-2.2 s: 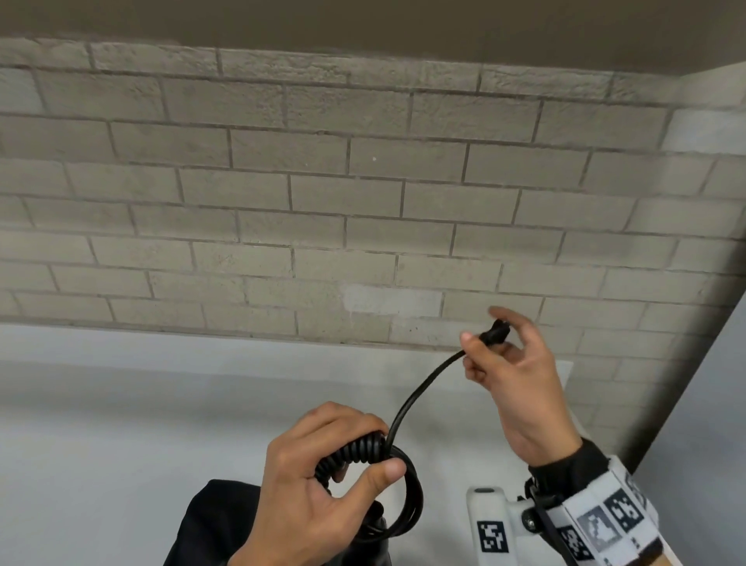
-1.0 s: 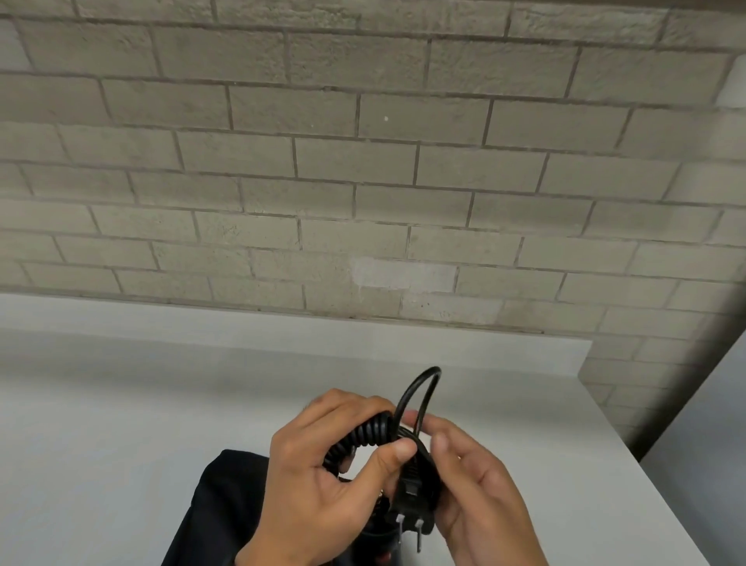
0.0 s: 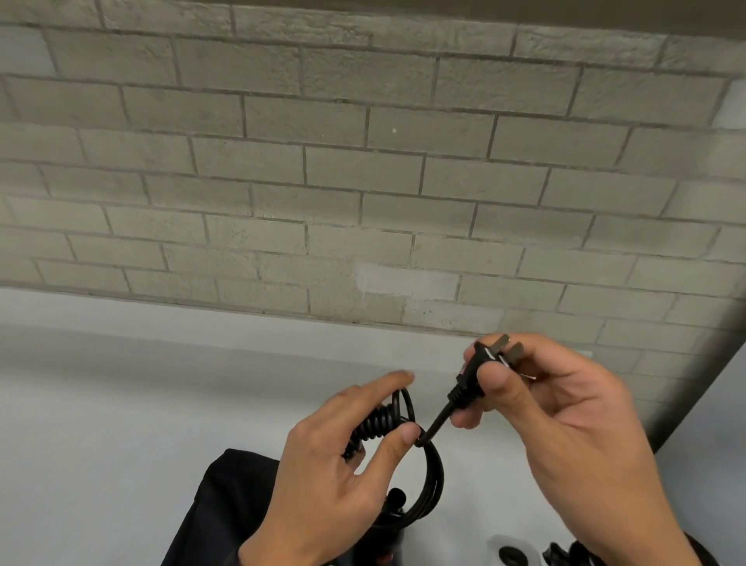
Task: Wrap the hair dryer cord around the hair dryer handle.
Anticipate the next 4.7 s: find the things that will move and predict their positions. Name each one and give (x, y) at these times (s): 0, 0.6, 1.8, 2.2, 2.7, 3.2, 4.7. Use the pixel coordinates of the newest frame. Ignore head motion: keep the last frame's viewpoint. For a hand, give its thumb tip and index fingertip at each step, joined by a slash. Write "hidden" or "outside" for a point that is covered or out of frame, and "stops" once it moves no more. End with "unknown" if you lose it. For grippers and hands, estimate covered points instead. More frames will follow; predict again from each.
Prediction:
black hair dryer: (380, 546) (379, 549) (379, 551) (388, 551) (382, 550) (382, 550) (376, 561)
black coiled power cord: (385, 425) (400, 427) (396, 440) (401, 436) (397, 433) (388, 422) (411, 444)
left hand: (421, 437)/(416, 376) (423, 434)/(424, 406) (431, 460)/(419, 426) (436, 459)/(428, 427) (427, 457)/(425, 426) (417, 444)/(412, 414) (450, 486)/(426, 428)
right hand: (497, 382)/(472, 369) (551, 307)/(511, 313) (471, 347)/(451, 352) (431, 450)/(419, 418) (422, 444)/(397, 426) (402, 506)/(407, 473) (506, 372)/(491, 357)

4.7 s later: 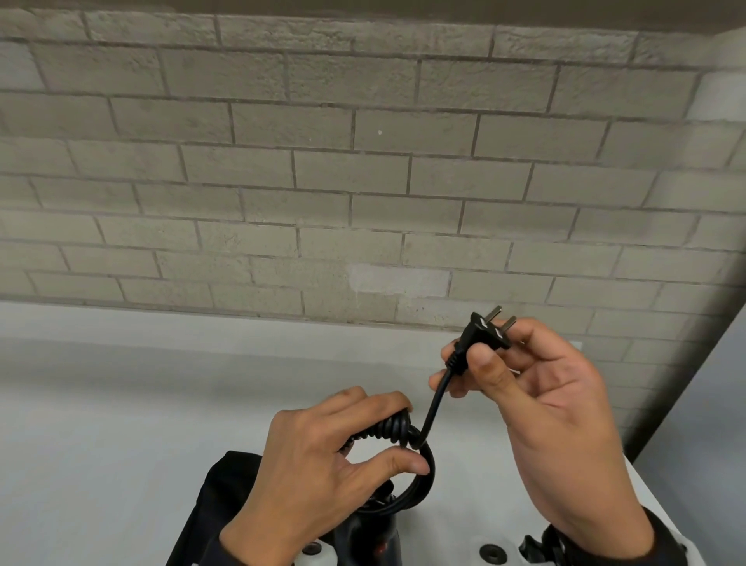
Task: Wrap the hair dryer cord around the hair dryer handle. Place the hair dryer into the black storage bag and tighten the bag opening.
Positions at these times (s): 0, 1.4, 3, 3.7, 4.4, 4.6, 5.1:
black hair dryer: (368, 544) (369, 550) (472, 468) stops
black coiled power cord: (396, 431) (427, 470) outside outside stops
black drawstring bag: (217, 502) (217, 502) (217, 502) (217, 502) outside outside (267, 555)
left hand: (436, 469)/(414, 416) (418, 439)/(412, 391) (483, 558)/(486, 541) outside/(398, 554) outside outside outside
right hand: (484, 358)/(471, 345) outside/(400, 522) outside/(494, 540) outside/(461, 565) outside outside outside

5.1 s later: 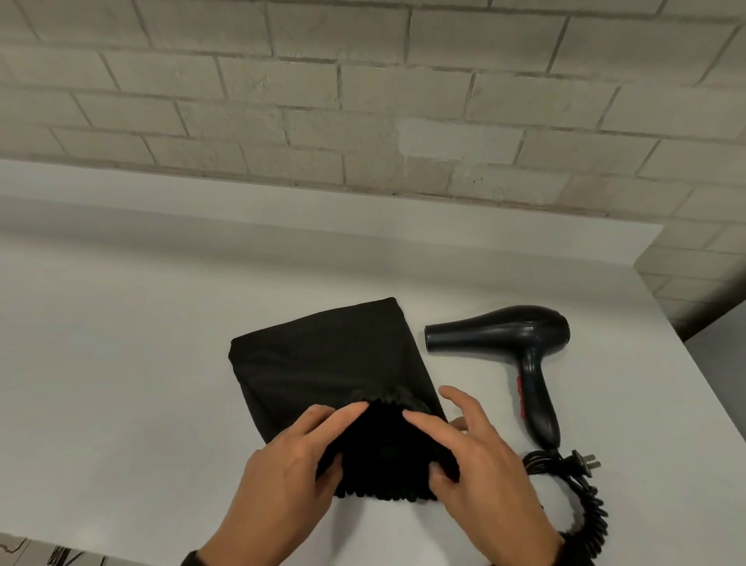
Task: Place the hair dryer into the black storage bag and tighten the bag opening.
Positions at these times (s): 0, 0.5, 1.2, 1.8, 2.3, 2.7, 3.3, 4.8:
black hair dryer: (525, 336) (525, 336) (558, 324) (504, 315) (480, 393) hidden hidden hidden
black coiled power cord: (580, 504) (547, 522) (562, 491) (540, 506) (522, 497) (509, 490) (482, 473) hidden
black drawstring bag: (336, 391) (354, 360) (343, 333) (347, 328) (359, 329) (438, 335) (423, 340) (425, 341)
left hand: (349, 473)/(371, 406) (381, 425)/(380, 360) (395, 386)/(386, 327) (442, 315)/(449, 253) (444, 327)/(518, 289) (471, 429)/(531, 421) (413, 447)/(492, 414) (423, 459)/(488, 429)
right hand: (425, 480)/(396, 423) (524, 447)/(565, 432) (552, 419)/(565, 408) (513, 451)/(533, 409) (473, 461)/(479, 407) (496, 422)/(479, 427) (461, 409)/(459, 392) (442, 410)/(425, 391)

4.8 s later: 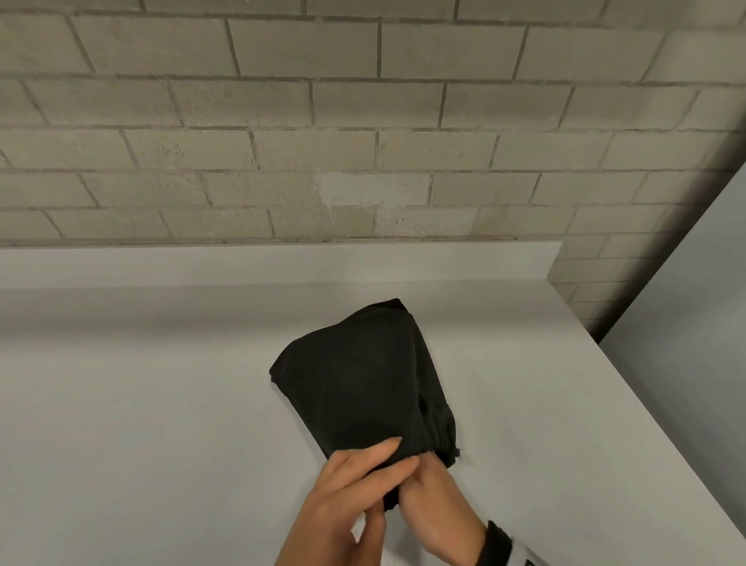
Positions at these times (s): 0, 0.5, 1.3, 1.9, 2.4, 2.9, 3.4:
black drawstring bag: (364, 387) (359, 405) (360, 414) (352, 407) (354, 399) (352, 386) (288, 335)
left hand: (371, 515)/(425, 471) (354, 545)/(360, 489) (299, 542)/(309, 497) (235, 500)/(250, 514) (319, 429)/(323, 424) (368, 435)/(343, 424) (292, 371)/(290, 352)
right hand: (389, 455)/(371, 438) (393, 508)/(388, 486) (487, 459)/(486, 465) (557, 472)/(557, 464) (418, 421)/(416, 417) (362, 417)/(387, 407) (289, 358)/(294, 351)

